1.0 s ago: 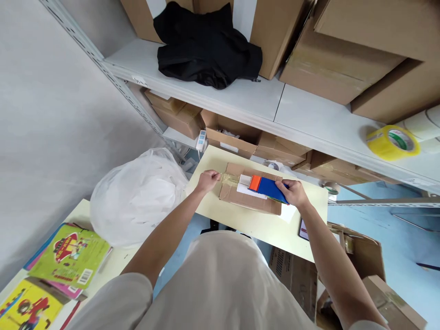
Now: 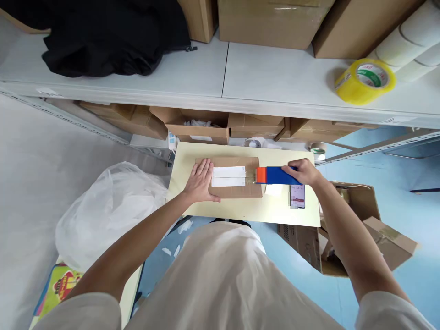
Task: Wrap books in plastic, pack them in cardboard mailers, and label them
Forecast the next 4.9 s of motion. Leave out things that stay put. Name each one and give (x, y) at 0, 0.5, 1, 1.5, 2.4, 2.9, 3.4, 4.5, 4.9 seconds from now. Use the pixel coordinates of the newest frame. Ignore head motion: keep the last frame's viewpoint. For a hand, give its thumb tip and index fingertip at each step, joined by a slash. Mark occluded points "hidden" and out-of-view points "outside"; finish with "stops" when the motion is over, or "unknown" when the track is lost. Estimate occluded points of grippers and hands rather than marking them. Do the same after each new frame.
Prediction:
small brown cardboard box: (230, 178) (218, 176) (214, 178) (216, 177) (216, 177) (216, 190) (213, 183) stops
blue and orange tape dispenser: (276, 175) (271, 179) (263, 178) (276, 187) (265, 201) (265, 201) (266, 204) stops
left hand: (220, 201)/(213, 164) (254, 201)/(249, 171) (250, 201)/(249, 182) (225, 183)/(220, 162) (192, 191)/(185, 166) (188, 173)/(190, 176) (188, 172)/(182, 160) (279, 188)/(273, 188) (276, 190)/(269, 192)
right hand: (279, 168)/(295, 176) (273, 175)/(279, 182) (260, 180)/(268, 179) (277, 198)/(280, 193) (235, 195)/(244, 175) (240, 178)/(241, 181) (248, 186)/(251, 181) (278, 214)/(274, 216) (274, 215)/(269, 215)

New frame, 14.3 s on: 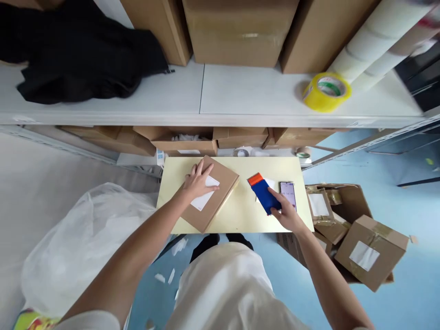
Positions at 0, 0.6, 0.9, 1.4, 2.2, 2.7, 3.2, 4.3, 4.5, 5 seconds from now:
small brown cardboard box: (206, 192) (194, 191) (192, 190) (198, 193) (219, 191) (218, 190) (214, 190) (215, 192) stops
blue and orange tape dispenser: (264, 192) (276, 85) stops
left hand: (217, 187)/(212, 165) (181, 222)/(201, 190) (178, 221)/(176, 192) (162, 212)/(170, 201) (192, 187)/(188, 183) (198, 191)/(195, 182) (216, 202)/(217, 194) (257, 198)/(258, 193) (268, 197)/(274, 191) (270, 180)/(272, 174)
right hand: (274, 209)/(271, 187) (273, 99)/(271, 85) (267, 137)/(275, 111) (222, 210)/(224, 197) (243, 197)/(247, 188) (242, 193)/(247, 184) (260, 198)/(261, 188) (267, 196)/(269, 197) (276, 192)/(270, 191) (277, 195)/(273, 197)

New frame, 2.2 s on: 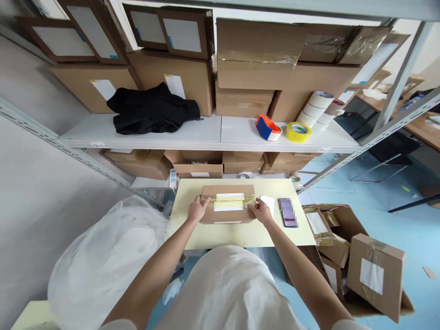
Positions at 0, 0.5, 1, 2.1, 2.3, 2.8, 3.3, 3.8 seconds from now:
white adhesive label: (268, 204) (268, 204) (268, 204) (266, 207) (270, 203) (267, 197) (273, 202) (267, 195)
left hand: (208, 198)/(203, 197) (214, 199)/(210, 193) (228, 209)/(229, 204) (261, 205)/(261, 202) (269, 204)/(273, 199) (269, 189)/(270, 185) (275, 194)/(276, 199) (272, 185)/(271, 190)
right hand: (250, 205)/(252, 199) (248, 203)/(251, 197) (263, 212)/(262, 204) (269, 209)/(270, 211) (275, 203)/(271, 203) (276, 204)/(274, 207) (276, 203)/(273, 205) (273, 206)/(273, 198)

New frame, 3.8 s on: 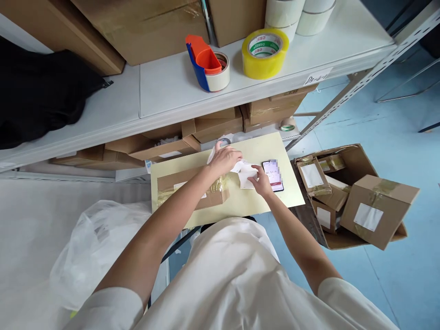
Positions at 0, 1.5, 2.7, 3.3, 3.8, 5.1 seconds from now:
white adhesive label: (241, 167) (149, 223) (120, 247) (122, 232) (165, 213) (173, 206)
left hand: (239, 158)/(240, 163) (139, 239)/(156, 229) (135, 267)/(147, 265) (133, 255)/(142, 257) (125, 208)/(129, 212) (182, 225)/(182, 213)
right hand: (250, 179)/(251, 168) (160, 236)/(148, 230) (145, 268)/(147, 262) (142, 256)/(145, 253) (179, 214)/(184, 217) (182, 207)/(187, 207)

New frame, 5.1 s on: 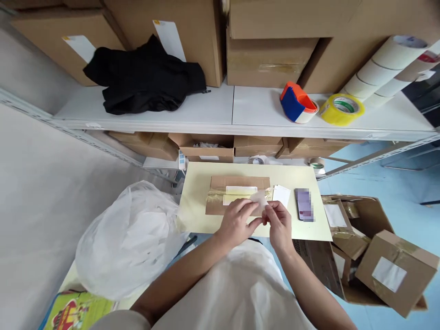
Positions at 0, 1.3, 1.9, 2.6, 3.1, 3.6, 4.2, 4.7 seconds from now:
white adhesive label: (258, 202) (243, 200) (241, 195) stops
left hand: (262, 221)/(265, 210) (228, 200)/(216, 186) (226, 195)/(220, 180) (228, 198)/(227, 188) (236, 203)/(237, 187) (230, 199)/(232, 185) (216, 199)/(203, 185) (214, 196)/(210, 185)
right hand: (268, 205)/(264, 207) (260, 199)/(259, 204) (256, 194)/(256, 198) (262, 195)/(263, 190) (242, 203)/(249, 187) (241, 203)/(242, 188) (262, 202)/(274, 194) (265, 200)/(268, 194)

